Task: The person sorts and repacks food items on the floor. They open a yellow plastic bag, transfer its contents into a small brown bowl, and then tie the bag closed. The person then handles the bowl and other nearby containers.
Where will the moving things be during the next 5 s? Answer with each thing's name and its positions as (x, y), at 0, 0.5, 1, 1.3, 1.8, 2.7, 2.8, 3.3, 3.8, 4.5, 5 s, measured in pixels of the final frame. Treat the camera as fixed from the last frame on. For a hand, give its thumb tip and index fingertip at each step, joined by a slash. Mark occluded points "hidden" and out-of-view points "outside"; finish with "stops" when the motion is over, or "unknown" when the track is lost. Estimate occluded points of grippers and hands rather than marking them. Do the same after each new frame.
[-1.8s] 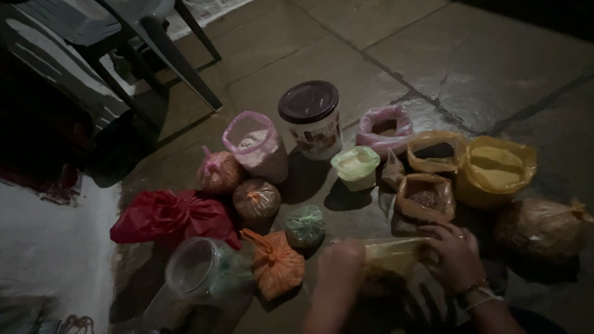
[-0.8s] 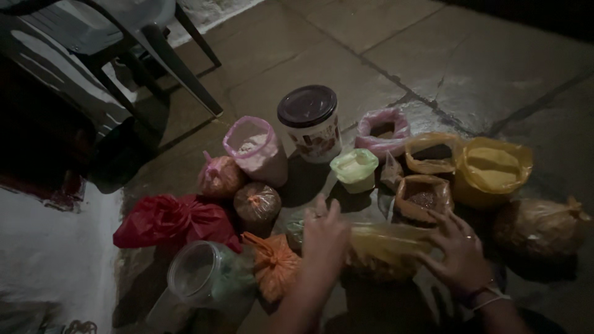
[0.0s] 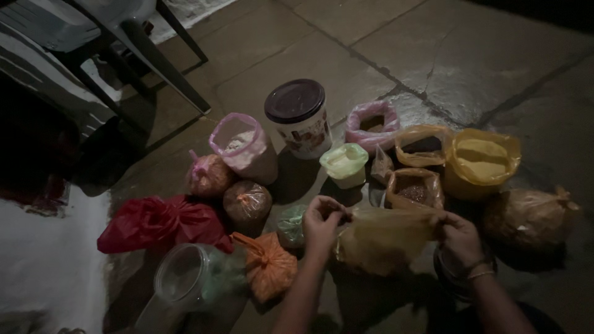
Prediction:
small translucent yellow plastic bag of dried food: (381, 241) (389, 236) (383, 243) (374, 245) (362, 245) (361, 239) (360, 238) (361, 242) (372, 253) (374, 244) (381, 239)
left hand: (342, 207)/(338, 204) (367, 211)/(390, 194) (355, 231)/(356, 218) (348, 243)/(350, 224) (343, 238)/(345, 222) (353, 233)/(351, 230) (351, 231)/(351, 230) (343, 226)/(346, 223) (338, 246)/(344, 236) (346, 249)/(341, 240) (336, 260)/(334, 258)
right hand: (440, 227)/(434, 221) (443, 236)/(428, 210) (417, 224)/(406, 220) (395, 227)/(388, 224) (375, 237)/(374, 229) (370, 234)/(371, 234) (369, 232)/(369, 232) (379, 229)/(378, 226) (423, 221)/(410, 217) (399, 237)/(399, 226) (417, 222)/(410, 221)

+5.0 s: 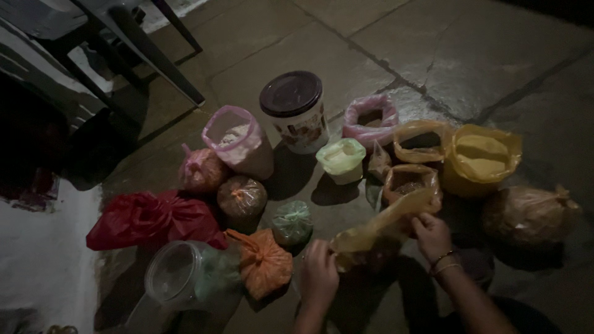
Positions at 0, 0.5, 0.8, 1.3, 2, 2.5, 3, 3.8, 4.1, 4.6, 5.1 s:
small translucent yellow plastic bag of dried food: (377, 235) (374, 232) (378, 233) (378, 235) (373, 240) (371, 241) (370, 245) (361, 236) stops
left hand: (330, 257)/(329, 254) (333, 233)/(336, 243) (339, 234)/(346, 219) (355, 232)/(357, 202) (335, 226)/(329, 229) (333, 237)/(342, 218) (338, 232)/(335, 237) (354, 230)/(351, 226) stops
right hand: (413, 217)/(406, 217) (409, 215)/(411, 203) (424, 211)/(437, 201) (429, 216)/(418, 199) (420, 212)/(421, 204) (407, 218)/(406, 208) (414, 220)/(408, 221) (365, 230)/(362, 223) (363, 228)/(362, 223) (365, 226)/(363, 222) (367, 223)/(369, 225)

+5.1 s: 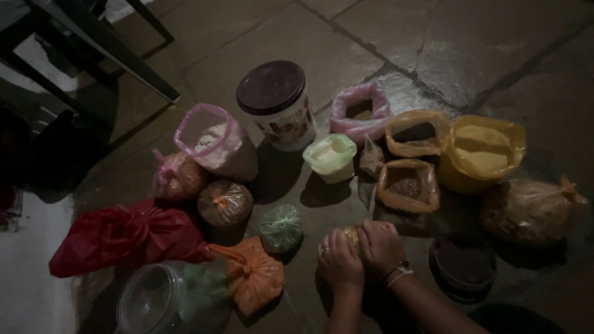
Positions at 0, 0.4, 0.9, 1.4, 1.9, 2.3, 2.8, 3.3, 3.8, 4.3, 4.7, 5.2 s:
small translucent yellow plastic bag of dried food: (354, 241) (354, 240) (352, 241) (351, 241) (352, 241) (352, 241) (360, 253) (359, 257) (362, 259) (359, 257) (343, 255) (341, 247)
left hand: (349, 238)/(344, 235) (348, 238)/(345, 241) (348, 239)/(340, 234) (347, 239)/(342, 235) (348, 239)/(342, 234) (350, 240)/(342, 233) (331, 244)/(334, 236) (318, 247)/(319, 252) (331, 254)/(336, 245) (332, 240)/(338, 256) (366, 240)/(365, 242) (351, 250)/(355, 244)
right hand: (360, 230)/(363, 232) (360, 230)/(362, 231) (360, 230)/(362, 230) (361, 228)/(359, 227) (362, 227)/(361, 227) (363, 227)/(361, 227) (392, 212)/(386, 210) (402, 218)/(408, 220) (401, 232)/(393, 221) (396, 231)/(399, 228) (364, 271)/(357, 269) (365, 238)/(361, 239)

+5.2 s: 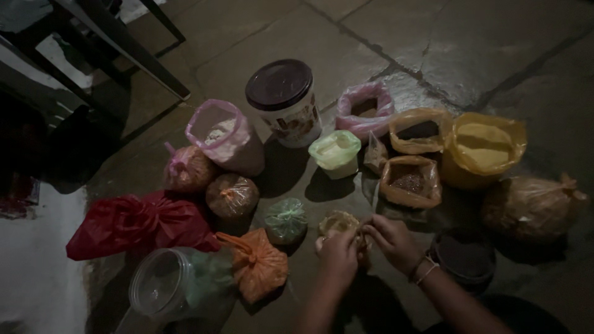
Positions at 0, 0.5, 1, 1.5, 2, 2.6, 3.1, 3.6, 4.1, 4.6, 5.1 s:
small translucent yellow plastic bag of dried food: (343, 237) (345, 239) (342, 232) (342, 234) (344, 236) (354, 233) (353, 232) (350, 231) (355, 233) (351, 233) (361, 236)
left hand: (352, 239)/(357, 234) (354, 259)/(352, 262) (340, 250)/(337, 252) (338, 250)/(338, 251) (340, 249)/(338, 251) (353, 266)/(353, 264) (360, 247)/(361, 250) (368, 248)/(373, 256) (362, 258)/(370, 270) (390, 238)/(396, 232) (375, 237)/(371, 233)
right hand: (366, 227)/(363, 229) (353, 237)/(355, 228) (348, 251)/(341, 237) (357, 258)/(350, 241) (358, 244)/(356, 227) (385, 211)/(390, 214) (380, 225)/(377, 218) (374, 224)/(370, 219) (381, 225)/(386, 203) (357, 278)/(358, 261) (367, 268)/(377, 270)

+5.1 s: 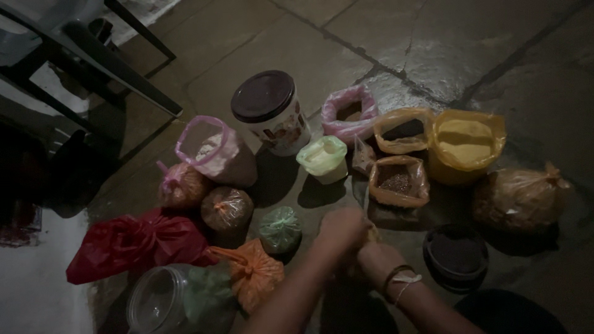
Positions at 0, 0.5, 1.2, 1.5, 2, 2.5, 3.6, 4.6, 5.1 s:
small translucent yellow plastic bag of dried food: (351, 238) (342, 232) (337, 226) (334, 229) (336, 230) (335, 231) (335, 227) (340, 224) (338, 222)
left hand: (364, 238)/(360, 234) (350, 245)/(356, 245) (340, 246)/(346, 247) (333, 255)/(337, 255) (332, 254)/(330, 253) (326, 249)/(325, 250) (334, 243)/(336, 246) (357, 227)/(356, 226) (359, 222)/(361, 226)
right hand: (358, 269)/(369, 270) (362, 233)/(355, 227) (347, 247)/(339, 236) (346, 252)/(327, 243) (339, 249)/(331, 245) (334, 247)/(326, 239) (341, 246)/(343, 239) (368, 211)/(371, 213) (367, 219)/(363, 215)

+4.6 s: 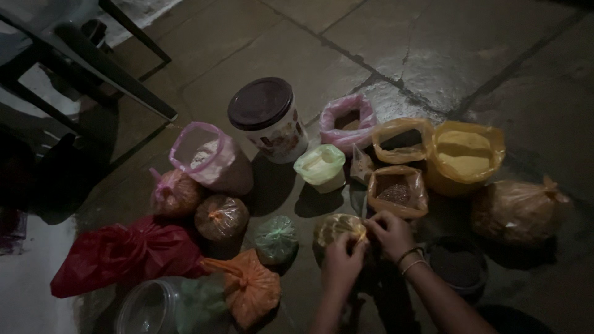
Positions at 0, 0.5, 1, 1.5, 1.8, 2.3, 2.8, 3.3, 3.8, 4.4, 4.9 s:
small translucent yellow plastic bag of dried food: (340, 237) (338, 235) (340, 235) (344, 237) (350, 238) (351, 244) (346, 241) (340, 246) (267, 182) (274, 182) (278, 180)
left hand: (358, 242)/(356, 240) (360, 236)/(362, 239) (357, 247)/(359, 243) (362, 254)/(362, 251) (352, 249)/(345, 245) (364, 247)/(367, 221) (373, 242)/(373, 231) (376, 245)/(367, 234) (235, 172)/(238, 173) (282, 197)/(278, 169) (278, 188)/(272, 176)
right hand: (368, 223)/(371, 226) (367, 232)/(363, 227) (376, 222)/(375, 218) (372, 222)/(376, 219) (392, 204)/(388, 205) (389, 263)/(386, 233) (386, 271)/(384, 243) (383, 265)/(388, 246) (426, 244)/(411, 230) (383, 245)/(385, 226) (390, 242)/(390, 227)

